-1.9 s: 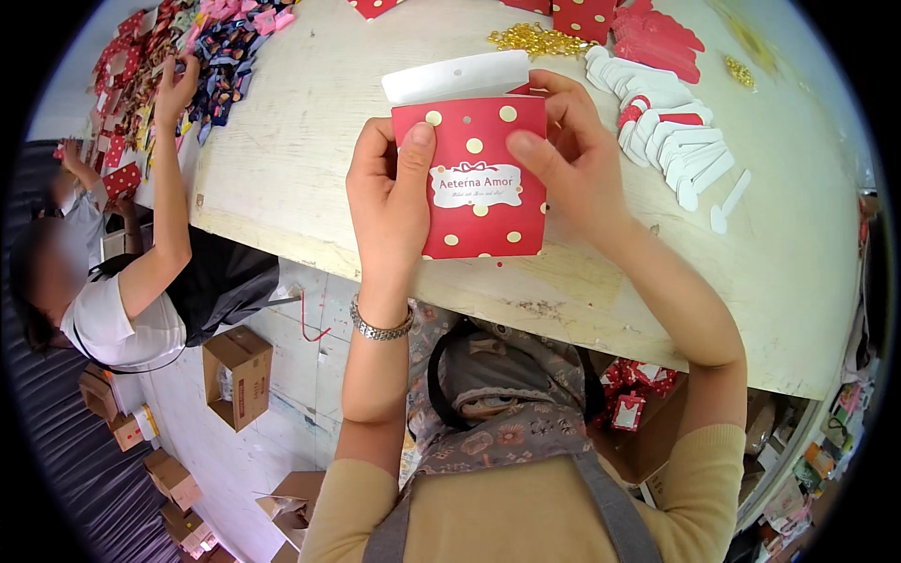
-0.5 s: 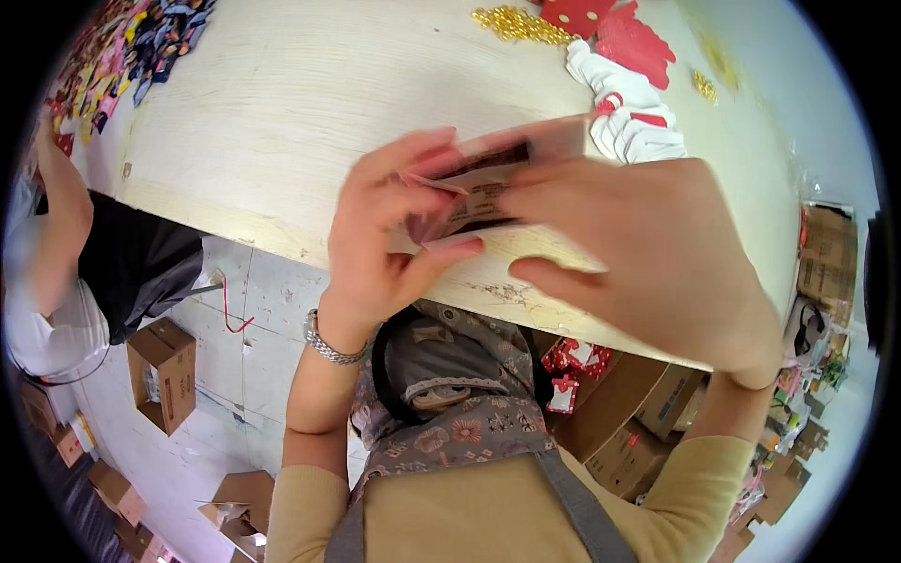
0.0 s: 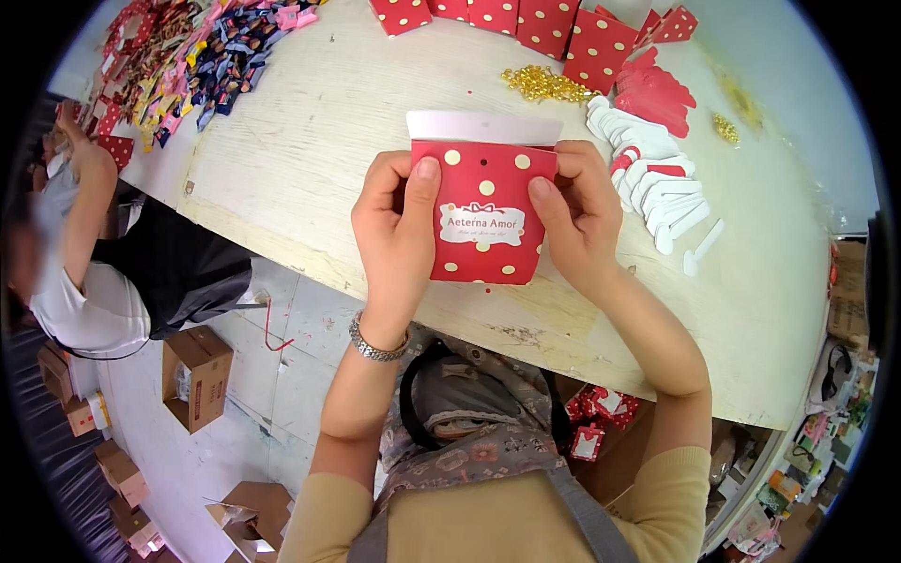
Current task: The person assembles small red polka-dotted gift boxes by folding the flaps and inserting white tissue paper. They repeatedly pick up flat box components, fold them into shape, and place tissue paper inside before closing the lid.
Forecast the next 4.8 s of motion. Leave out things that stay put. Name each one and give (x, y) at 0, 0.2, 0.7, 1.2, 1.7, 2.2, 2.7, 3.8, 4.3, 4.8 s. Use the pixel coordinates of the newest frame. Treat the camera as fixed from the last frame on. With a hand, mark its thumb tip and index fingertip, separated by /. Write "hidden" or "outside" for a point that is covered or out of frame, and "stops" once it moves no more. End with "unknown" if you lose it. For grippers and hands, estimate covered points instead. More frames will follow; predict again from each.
red polka-dot gift box: (483, 208) (481, 199) (485, 219) (485, 238) (489, 245) (509, 194) (458, 209) (471, 198) (479, 190) (480, 172)
red and white paper handle strip: (704, 246) (704, 246) (704, 246) (704, 246) (704, 246) (704, 246) (640, 340) (437, 170) (452, 137) (471, 205)
small gold split pin: hidden hidden hidden hidden hidden hidden hidden hidden (576, 105) (485, 176)
left hand: (427, 163)/(426, 164) (430, 142)/(409, 140) (444, 154)/(459, 145) (454, 173)/(449, 148) (451, 185)/(467, 182) (437, 185)/(439, 171) (407, 180)/(419, 161) (442, 188)/(440, 178) (446, 175)/(441, 162) (446, 180)/(455, 172)
right hand: (531, 188)/(534, 169) (525, 170)/(537, 146) (530, 174)/(519, 157) (536, 202)/(521, 192) (521, 208)/(506, 196) (479, 272)/(463, 238) (615, 397)/(635, 379) (566, 102)/(566, 101) (573, 122)/(571, 111) (489, 202)/(488, 188)

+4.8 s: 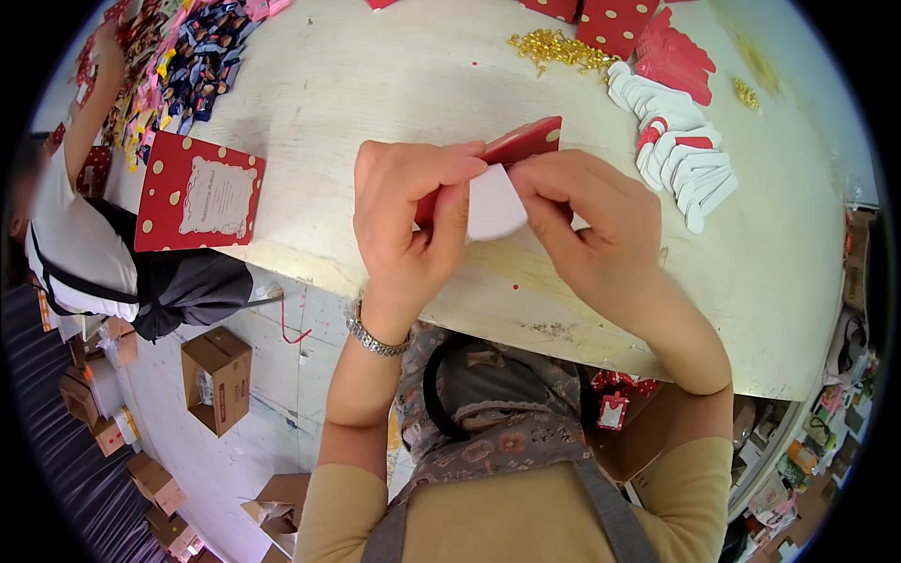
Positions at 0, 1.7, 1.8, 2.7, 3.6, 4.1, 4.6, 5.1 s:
red polka-dot gift box: (500, 162) (493, 194) (494, 193) (481, 168) (480, 171) (486, 171) (483, 168) (479, 183)
red and white paper handle strip: (493, 201) (456, 256) (457, 251) (477, 161) (489, 171) (500, 181) (500, 199) (489, 217)
small gold split pin: (507, 167) hidden hidden hidden hidden hidden hidden (479, 216)
left hand: (460, 171)/(471, 165) (482, 254)/(472, 236) (481, 254)/(471, 237) (474, 211)/(444, 208) (426, 201)/(437, 172) (448, 227)/(462, 198) (451, 233)/(449, 233) (444, 229)/(447, 226)
right hand: (514, 197)/(512, 181) (534, 256)/(525, 245) (539, 254)/(530, 245) (505, 231)/(514, 195) (504, 238)/(510, 215) (496, 240)/(516, 208) (489, 238)/(495, 190) (496, 244)/(514, 210)

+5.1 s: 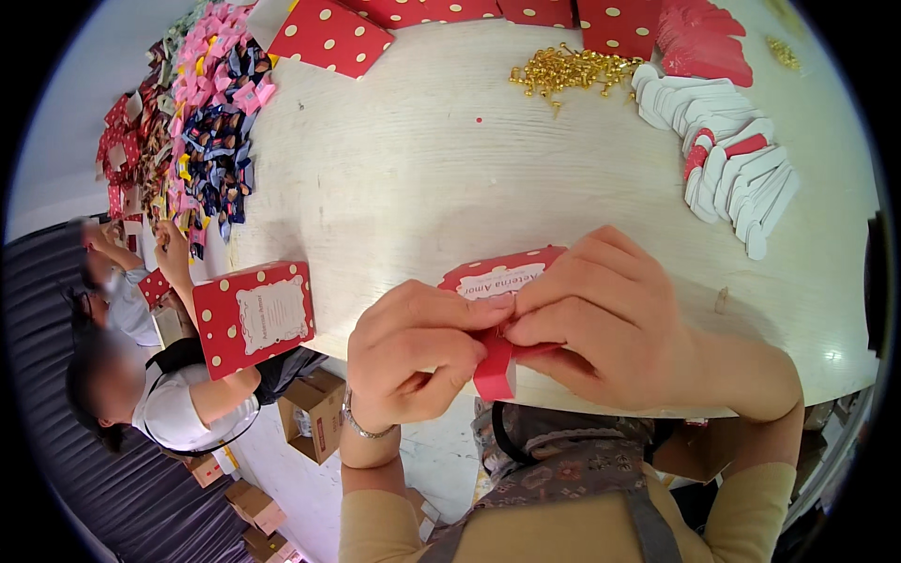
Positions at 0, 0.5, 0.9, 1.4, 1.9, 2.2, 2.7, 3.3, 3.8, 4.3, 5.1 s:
red polka-dot gift box: (500, 293) (501, 330) (517, 351) (549, 359) hidden hidden hidden hidden hidden hidden hidden
red polka-dot gift box: (255, 317) (255, 317) (255, 317) (255, 317) (368, 288) (510, 251) (541, 299) (549, 281) (552, 294) (553, 319) (555, 311)
red and white paper handle strip: (494, 373) (500, 324) (511, 325) (557, 334) hidden hidden hidden hidden hidden hidden hidden
left hand: (474, 341)/(471, 350) (492, 322)/(452, 287) (498, 317)/(463, 271) (538, 352)/(515, 313) (392, 307)/(328, 316) (441, 339)/(299, 336) (479, 304)/(471, 287) (478, 260)/(491, 286) (502, 258)/(482, 212) (503, 282)/(507, 259) (520, 286)/(505, 260)
right hand: (526, 352)/(532, 334) (515, 332)/(540, 322) (507, 341)/(509, 294) (557, 344)/(558, 334) (537, 398)/(515, 319) (538, 304)/(574, 182) (567, 299)/(591, 280) (586, 265)/(607, 264) (588, 257)/(616, 183) (594, 306)/(598, 318) (602, 287)/(580, 236)

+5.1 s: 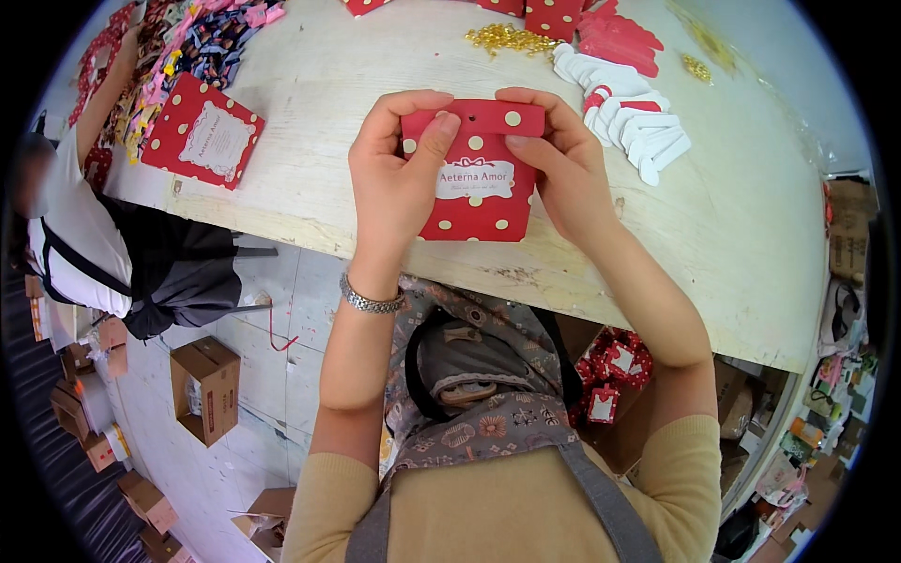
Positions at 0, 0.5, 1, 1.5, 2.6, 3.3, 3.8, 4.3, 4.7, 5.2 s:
red polka-dot gift box: (474, 172) (471, 172) (462, 115) (444, 124) (463, 129) (451, 121) (459, 107) (459, 111) (460, 116) (448, 121)
red and white paper handle strip: (666, 158) (666, 158) (666, 158) (671, 176) (427, 78) (438, 81) (488, 119) (479, 71) (494, 94) (445, 34)
small gold split pin: hidden hidden hidden hidden (543, 44) (449, 117) (454, 125) (459, 134) hidden hidden
left hand: (453, 120)/(445, 102) (431, 110)/(441, 96) (451, 143)/(421, 119) (401, 111)/(392, 100) (432, 120)/(419, 104) (430, 121)/(416, 106) (446, 131)/(446, 116) (457, 145)/(432, 125) (456, 148)/(443, 122) (412, 93)/(433, 86)
right hand: (516, 124)/(501, 93) (502, 118)/(481, 109) (449, 216)/(446, 163) (669, 210)/(669, 206) (561, 63)/(554, 53) (476, 140)/(469, 118) (475, 137)/(468, 117) (480, 147)/(474, 124) (495, 139)/(493, 95) (455, 137)/(463, 113)

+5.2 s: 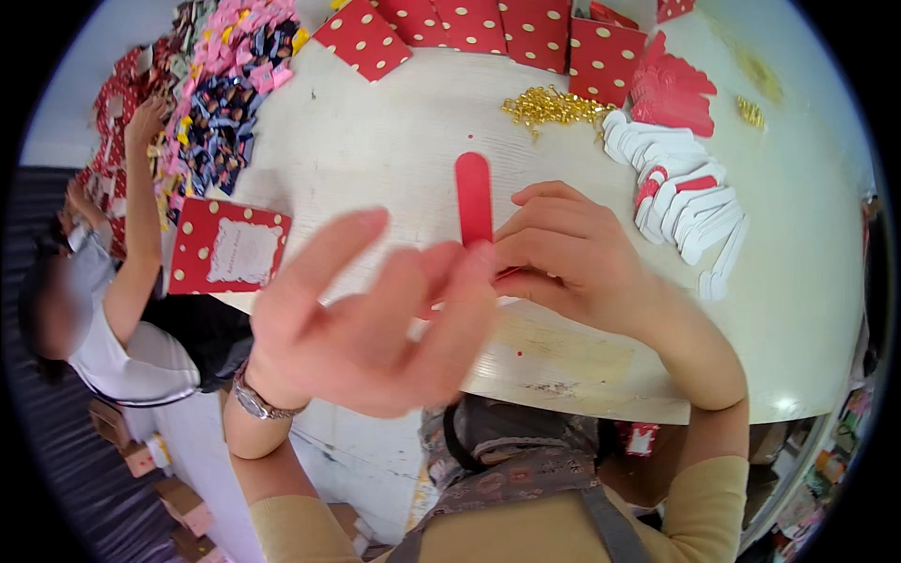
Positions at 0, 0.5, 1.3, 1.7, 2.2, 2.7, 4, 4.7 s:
red polka-dot gift box: (486, 274) (466, 268) (467, 267) (467, 265) (466, 263) (463, 272) (454, 291) (481, 332)
red and white paper handle strip: (474, 204) (431, 301) (423, 322) (422, 317) (423, 309) (446, 348) (438, 343) (475, 306)
left hand: (442, 263)/(465, 272) (428, 280)/(409, 271) (435, 308)/(422, 301) (428, 306)/(417, 292) (433, 298)/(409, 285) (454, 337)/(442, 326) (453, 328)/(437, 319) (469, 317)/(455, 309)
right hand: (494, 292)/(502, 267) (476, 313)/(486, 291) (477, 335)/(495, 302) (477, 330)/(494, 299) (476, 328)/(493, 297) (468, 328)/(476, 285) (476, 339)/(467, 303) (484, 331)/(517, 325)

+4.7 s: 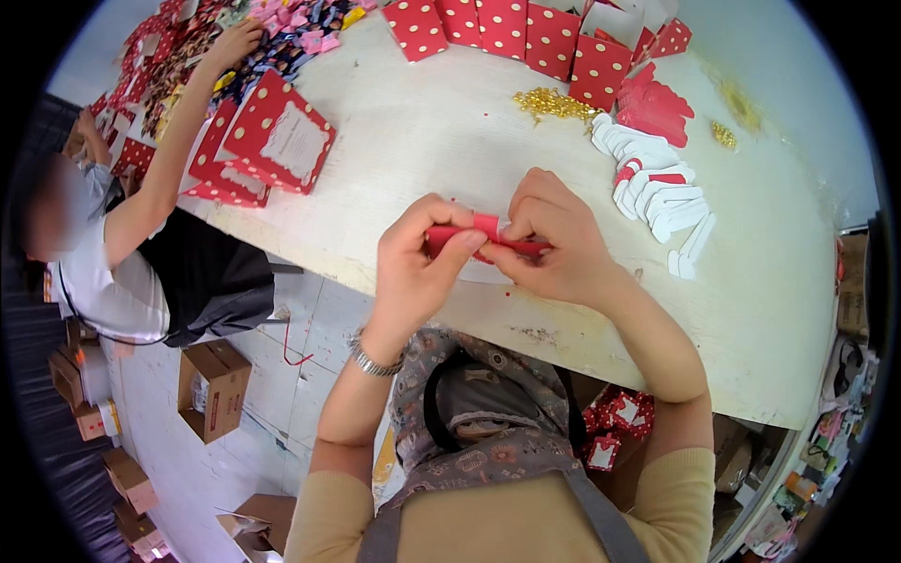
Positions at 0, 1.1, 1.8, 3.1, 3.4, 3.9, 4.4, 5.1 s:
red polka-dot gift box: (283, 135) (470, 148) (485, 209) (497, 229) (502, 215) (467, 171) (447, 181) (471, 210)
red and white paper handle strip: (698, 246) (698, 246) (698, 246) (698, 246) (698, 246) (698, 246) (721, 269) (447, 152)
red and white paper handle strip: (686, 246) (686, 246) (686, 246) (686, 246) (686, 246) (686, 246) (701, 260) (717, 270)
left hand: (476, 239)/(467, 228) (521, 200)/(448, 168) (443, 196)/(435, 177) (484, 163)/(495, 170) (482, 162)/(487, 165) (507, 206)/(489, 174) (447, 177)/(440, 158) (467, 186)/(459, 176)
right hand: (488, 253)/(520, 243) (476, 234)/(536, 155) (508, 202)/(538, 189) (544, 207)/(528, 199) (544, 175)/(531, 170) (481, 267)/(482, 237) (704, 283)/(709, 280) (508, 198)/(508, 197)

